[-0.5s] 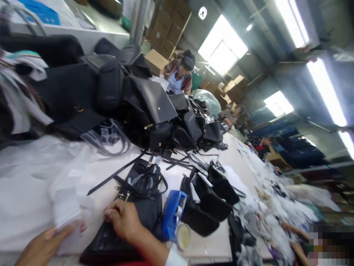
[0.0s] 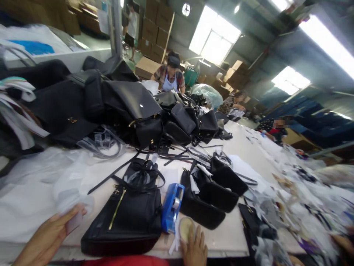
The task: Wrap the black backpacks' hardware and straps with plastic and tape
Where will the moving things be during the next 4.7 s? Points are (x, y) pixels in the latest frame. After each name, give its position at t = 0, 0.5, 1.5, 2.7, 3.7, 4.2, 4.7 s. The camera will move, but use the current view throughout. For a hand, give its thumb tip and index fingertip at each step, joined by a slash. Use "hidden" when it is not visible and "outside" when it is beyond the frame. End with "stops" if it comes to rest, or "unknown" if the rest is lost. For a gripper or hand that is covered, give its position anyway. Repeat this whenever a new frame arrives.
black backpack with gold zipper: (128, 214) (128, 214) (124, 183) (128, 189) (129, 190) (125, 187) (125, 189)
small clear plastic sleeve: (75, 209) (72, 201) (99, 196) (96, 209) (95, 202) stops
left hand: (86, 207)/(87, 205) (88, 201)/(90, 199) (102, 197)/(104, 197) (100, 207)/(97, 215) (95, 201)/(95, 207) (94, 201)/(93, 206) (93, 204)/(94, 207)
right hand: (188, 238)/(194, 229) (163, 197)/(165, 207) (103, 196)/(100, 199) (115, 202)/(115, 204) (113, 203)/(109, 204) (119, 194)/(117, 197) (121, 197)/(116, 199)

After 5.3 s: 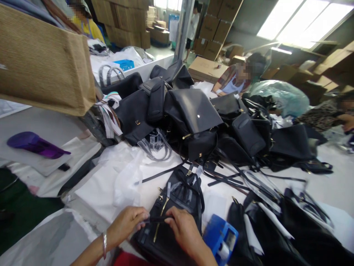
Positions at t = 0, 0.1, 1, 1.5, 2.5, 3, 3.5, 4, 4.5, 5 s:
black backpack with gold zipper: (171, 216) (172, 215) (174, 218) (173, 221) (170, 219) (170, 218) (170, 218) (170, 218) (172, 222) (173, 224)
small clear plastic sleeve: (145, 220) (148, 219) (167, 212) (171, 194) (157, 183) stops
small clear plastic sleeve: hidden hidden hidden hidden hidden (149, 197) (160, 215) (158, 215) (156, 216) (161, 214)
left hand: (150, 214)/(148, 225) (153, 213)/(150, 225) (172, 208)/(169, 214) (174, 191)/(176, 186) (128, 185)/(131, 186) (124, 184)/(130, 182) (156, 205)/(156, 204) (155, 213)/(155, 210) (157, 219)/(151, 222) (162, 214)/(159, 221)
right hand: (168, 220)/(165, 217) (167, 220)/(163, 215) (175, 217)/(172, 215) (172, 203)/(173, 188) (159, 195)/(161, 196) (153, 184)/(153, 188) (158, 203)/(160, 203) (169, 214)/(169, 223) (181, 220)/(181, 225) (187, 224)/(183, 228)

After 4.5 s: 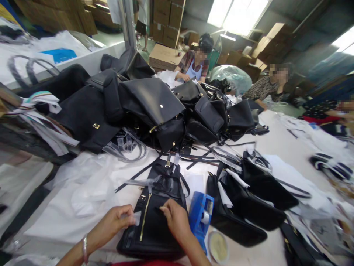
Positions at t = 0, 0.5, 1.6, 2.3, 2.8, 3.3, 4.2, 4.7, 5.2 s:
black backpack with gold zipper: (157, 214) (156, 217) (157, 213) (158, 212) (159, 211) (168, 211) (191, 209) (177, 200) (167, 196)
small clear plastic sleeve: (134, 218) (139, 214) (142, 215) (136, 211) (143, 211) (155, 200) (183, 194) (160, 199) (151, 189)
left hand: (136, 220)/(131, 225) (139, 214)/(138, 221) (145, 212)/(145, 221) (140, 216)/(140, 217) (145, 211)/(145, 219) (157, 199)/(155, 199) (187, 195)/(181, 203) (162, 198)/(157, 206) (152, 184)/(149, 190)
right hand: (162, 210)/(163, 214) (166, 212)/(164, 217) (160, 217)/(158, 219) (157, 210)/(156, 211) (155, 212)/(153, 209) (173, 201)/(171, 201) (178, 205)/(180, 186) (157, 210)/(158, 195) (154, 195)/(155, 187)

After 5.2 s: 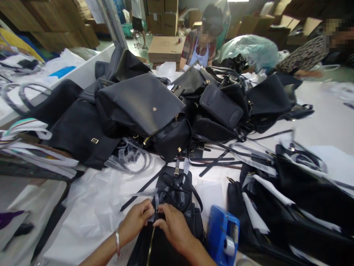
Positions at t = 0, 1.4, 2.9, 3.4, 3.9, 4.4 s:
black backpack with gold zipper: (170, 228) (138, 253) outside outside outside outside
small clear plastic sleeve: (153, 214) (146, 201) hidden hidden hidden hidden
left hand: (154, 207)/(151, 215) (146, 197)/(147, 202) outside unknown

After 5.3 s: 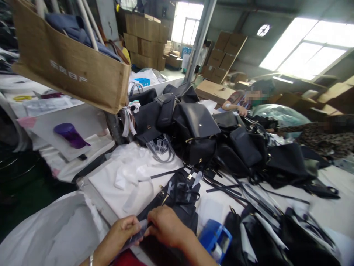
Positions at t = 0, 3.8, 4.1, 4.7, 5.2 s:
black backpack with gold zipper: (174, 211) (182, 217) (181, 215) stops
long clear plastic sleeve: (138, 231) (158, 207) (165, 202) (166, 197) (171, 196)
left hand: (143, 222)/(140, 233) (161, 198)/(154, 205) (167, 197)/(163, 204) (166, 193)/(163, 198) (170, 192)/(168, 196)
right hand: (148, 234)/(150, 225) (175, 206)/(173, 202) (170, 206)/(169, 204) (184, 198)/(182, 194) (179, 198)/(179, 199)

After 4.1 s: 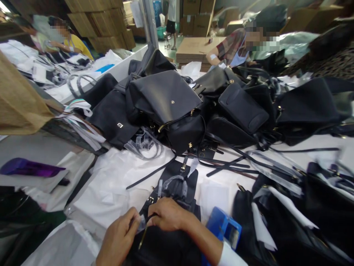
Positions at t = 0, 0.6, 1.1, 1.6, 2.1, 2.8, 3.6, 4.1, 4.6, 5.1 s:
black backpack with gold zipper: (166, 229) (166, 222) (169, 222) (171, 217) (174, 214) (174, 213) (176, 213) (177, 214) (176, 214) (178, 211)
long clear plastic sleeve: (140, 223) (145, 211) (152, 207) (158, 202) (161, 194) (164, 187) (163, 186) (167, 189) (165, 187) (167, 186)
left hand: (140, 216)/(138, 226) (143, 207)/(142, 214) (150, 203)/(149, 208) (155, 199)/(154, 204) (159, 190)/(159, 195) (161, 184)/(160, 186) (161, 182)/(159, 187) (164, 184)/(163, 188) (163, 183)/(161, 187) (166, 183)/(164, 187)
right hand: (149, 224)/(150, 220) (173, 201)/(169, 197) (165, 204)/(166, 204) (171, 192)/(168, 191) (169, 188)/(166, 188) (170, 182)/(170, 184) (169, 186)/(167, 186) (168, 186)/(167, 188) (172, 187)/(171, 187) (175, 184)/(174, 183)

